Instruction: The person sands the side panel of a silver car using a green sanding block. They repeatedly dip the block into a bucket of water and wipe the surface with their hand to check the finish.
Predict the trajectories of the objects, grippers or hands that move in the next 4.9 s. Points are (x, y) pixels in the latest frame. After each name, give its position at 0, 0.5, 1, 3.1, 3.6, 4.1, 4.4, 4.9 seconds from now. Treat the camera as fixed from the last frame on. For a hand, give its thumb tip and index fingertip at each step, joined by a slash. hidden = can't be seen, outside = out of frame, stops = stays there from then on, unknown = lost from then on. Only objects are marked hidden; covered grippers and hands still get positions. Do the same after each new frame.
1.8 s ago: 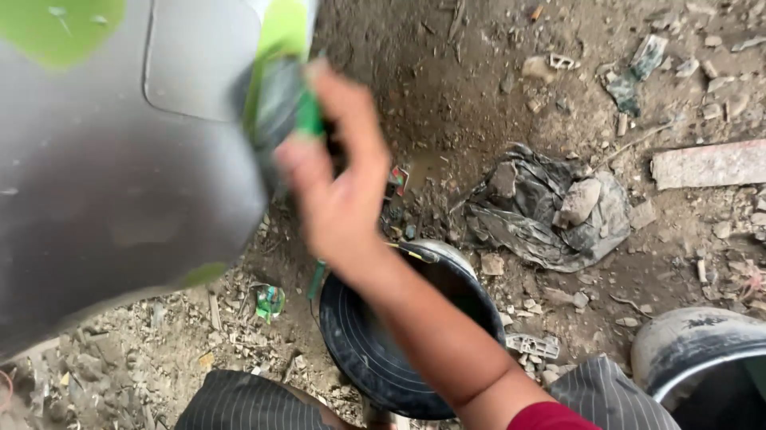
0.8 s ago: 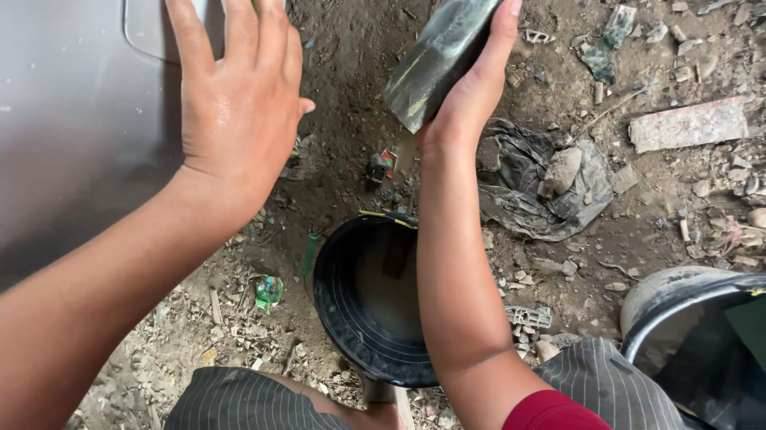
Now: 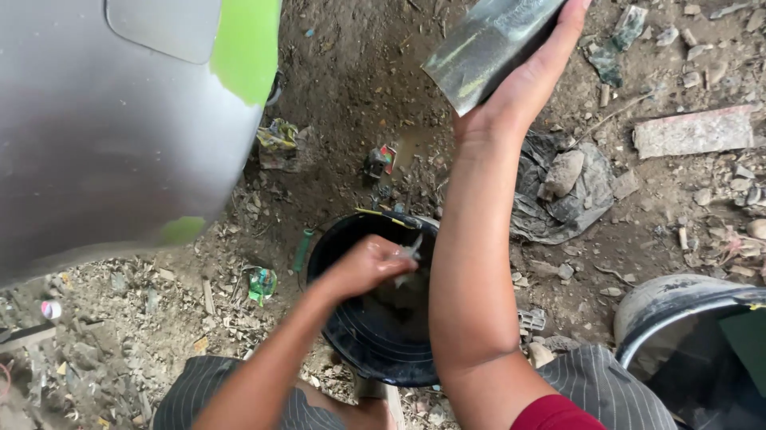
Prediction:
green sanding block wrapped in sandpaper: (493, 50) (475, 61) (325, 125) (314, 119) (376, 90) (380, 68) (380, 77) (347, 70)
left hand: (407, 266)/(408, 275) (278, 200)/(266, 145) (283, 147)/(272, 84) unknown
right hand: (577, 14)/outside (547, 24)/outside (330, 139)/(344, 106) (301, 155)/(319, 113) (347, 111)/(406, 79) (362, 95)/(388, 50) (353, 106)/(388, 57) (358, 116)/(360, 53)

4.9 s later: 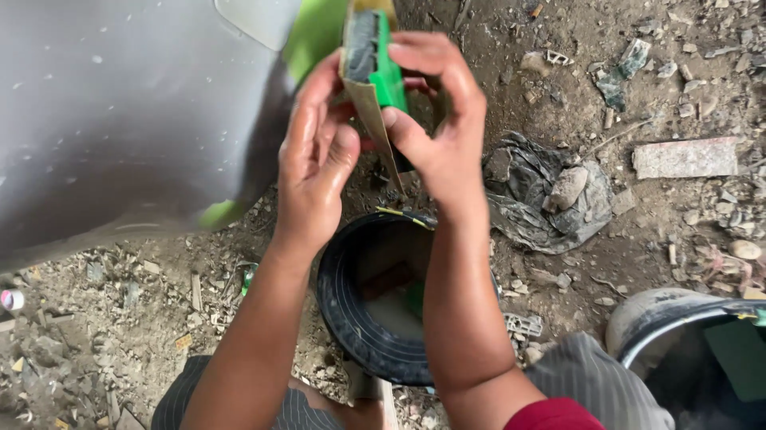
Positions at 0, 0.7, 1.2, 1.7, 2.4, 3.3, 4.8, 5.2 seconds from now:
green sanding block wrapped in sandpaper: (376, 78) (310, 284) (433, 290) (380, 265) (330, 139) (320, 148) (329, 142) (331, 131)
left hand: (347, 138)/(341, 63) (323, 316)/(275, 253) (343, 269)/(327, 244) (329, 242)/(321, 232) (332, 248)/(322, 237) (334, 251)/(322, 240) stops
right hand: (381, 121)/(389, 62) (300, 340)/(297, 272) (411, 305)/(408, 282) (367, 274)/(363, 243) (304, 173)/(344, 124) (296, 166)/(333, 122) (309, 169)/(341, 121) (307, 168)/(342, 118)

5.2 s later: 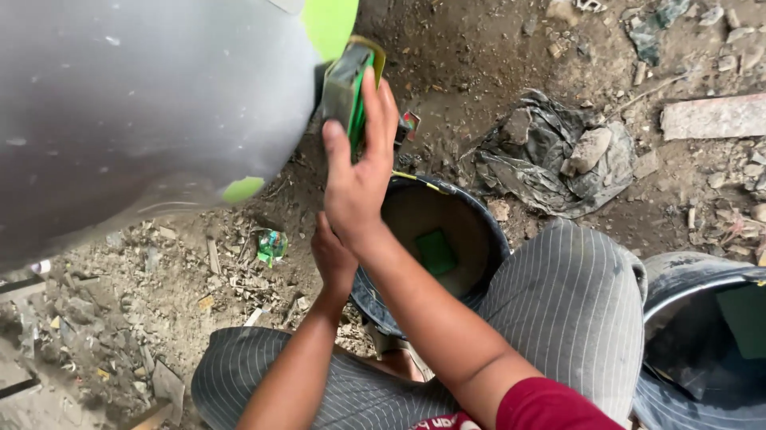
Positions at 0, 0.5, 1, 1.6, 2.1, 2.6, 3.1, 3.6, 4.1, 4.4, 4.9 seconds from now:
green sanding block wrapped in sandpaper: (351, 96) (351, 98) (353, 90) (367, 64) (355, 54) (358, 38) (356, 35) (361, 28) (360, 42) (367, 27) (364, 38)
right hand: (326, 133)/(361, 82) (341, 117)/(376, 71) (335, 122)/(369, 75) (370, 70)/(390, 21) (350, 82)/(374, 27) (345, 69)/(375, 8) (342, 78)/(370, 19) (344, 75)/(374, 14) (349, 73)/(376, 11) (352, 71)/(380, 8) (352, 65)/(383, 1)

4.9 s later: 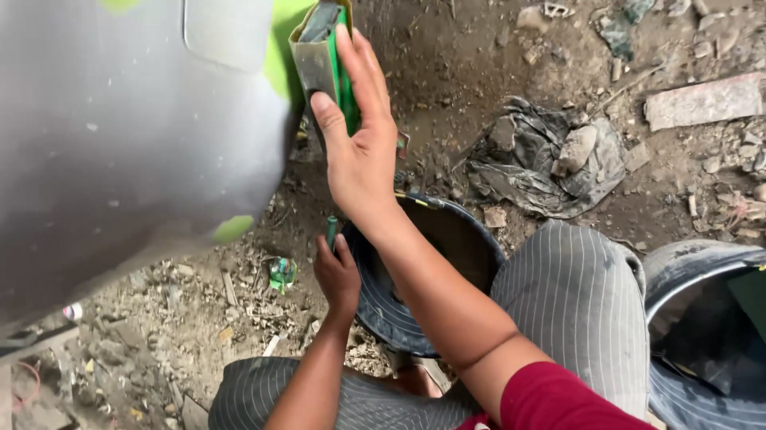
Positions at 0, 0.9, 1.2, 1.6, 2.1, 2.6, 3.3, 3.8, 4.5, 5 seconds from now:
green sanding block wrapped in sandpaper: (327, 66) (329, 56) (333, 59) (331, 63) (329, 58) (326, 63) (328, 51) (343, 47) (418, 95) (423, 94)
left hand: (339, 236)/(333, 240) (337, 235)/(334, 241) (338, 239)/(332, 244) (338, 239)/(334, 245) (339, 239)/(335, 243) (342, 242)/(335, 244) (341, 239)/(335, 241) (340, 237)/(331, 235) (322, 70)/outside (322, 55)/outside
right hand: (319, 92)/(340, 29) (325, 89)/(344, 30) (325, 94)/(346, 31) (325, 93)/(346, 32) (325, 93)/(341, 32) (329, 96)/(342, 33) (329, 85)/(343, 27) (341, 60)/(354, 6) (435, 86)/(441, 72) (440, 89)/(444, 75)

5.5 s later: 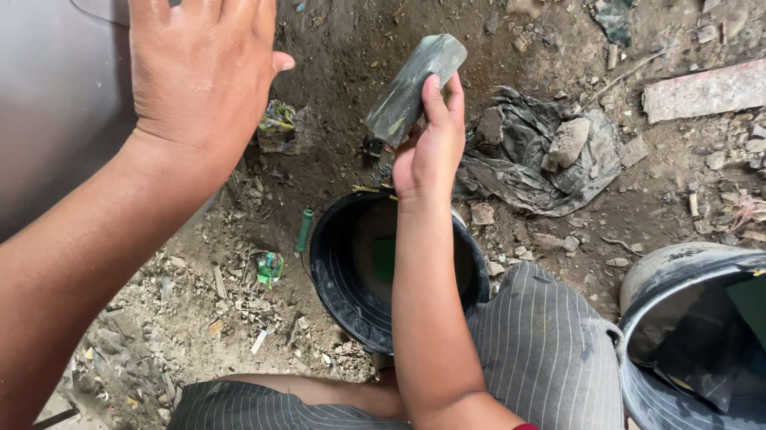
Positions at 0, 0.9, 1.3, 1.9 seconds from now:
green sanding block wrapped in sandpaper: (414, 88) (305, 18) stops
right hand: (437, 83)/(443, 61) (291, 42)/outside (294, 57)/outside (294, 42)/outside

